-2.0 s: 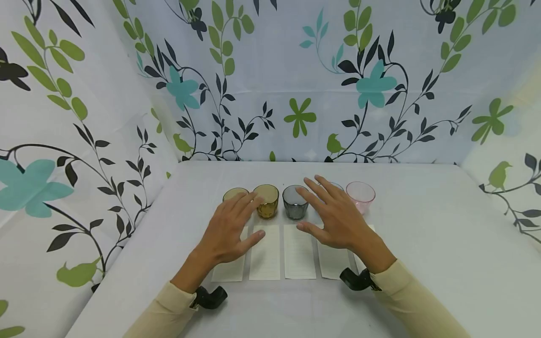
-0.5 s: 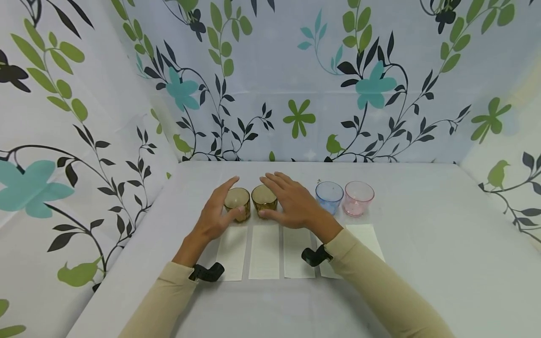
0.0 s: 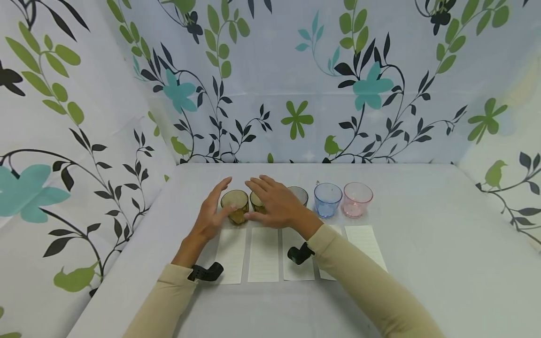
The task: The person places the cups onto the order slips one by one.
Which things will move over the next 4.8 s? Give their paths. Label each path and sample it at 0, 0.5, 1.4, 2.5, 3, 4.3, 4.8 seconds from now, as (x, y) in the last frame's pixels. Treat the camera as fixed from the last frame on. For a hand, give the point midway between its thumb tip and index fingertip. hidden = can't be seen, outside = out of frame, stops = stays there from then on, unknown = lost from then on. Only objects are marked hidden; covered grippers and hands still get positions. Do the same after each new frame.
amber glass cup: (235, 207) (235, 207) (234, 207) (227, 211) (228, 220) (228, 230) (228, 232)
left hand: (229, 190) (223, 189) (220, 187) (212, 193) (216, 201) (220, 217) (223, 219)
right hand: (242, 198) (232, 199) (230, 200) (222, 207) (224, 217) (225, 224) (229, 217)

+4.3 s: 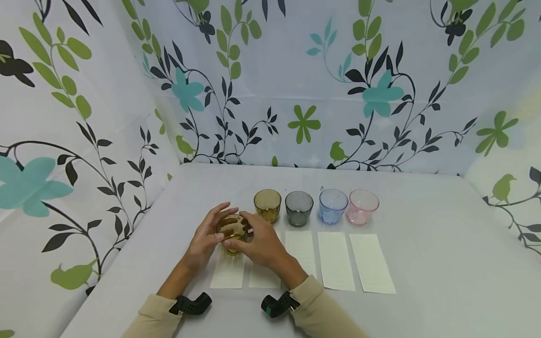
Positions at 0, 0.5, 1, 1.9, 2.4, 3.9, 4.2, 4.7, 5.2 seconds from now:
left hand: (223, 218) (226, 221) (233, 224) (235, 228) stops
right hand: (228, 226) (233, 219) (244, 207) (252, 195) (254, 192) (257, 194) (259, 194) stops

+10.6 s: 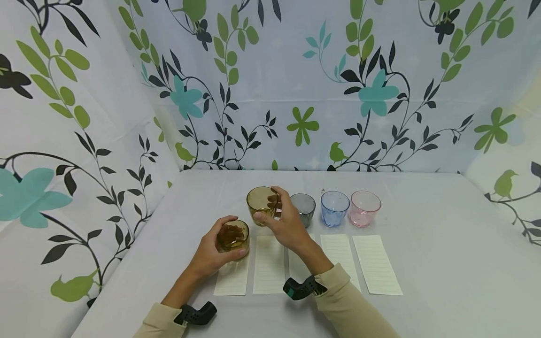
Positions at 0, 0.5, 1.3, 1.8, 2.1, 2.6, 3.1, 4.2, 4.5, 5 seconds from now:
amber glass cup: (263, 205) (263, 207) (265, 212) (265, 217) (265, 220) (266, 225) (266, 229) (269, 233) stops
right hand: (259, 199) (260, 202) (261, 207) (261, 212) (261, 215) (262, 221) (262, 225) (266, 230) (264, 229) (265, 225)

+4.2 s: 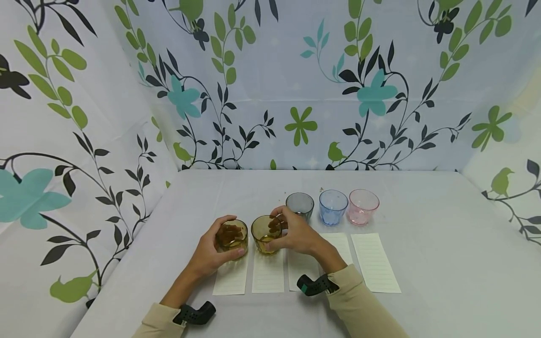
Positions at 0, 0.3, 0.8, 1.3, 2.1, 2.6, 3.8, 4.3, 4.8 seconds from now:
right hand: (264, 231) (262, 229) (263, 225) (262, 220) (267, 210) (271, 205) (278, 203) (282, 201) (285, 200)

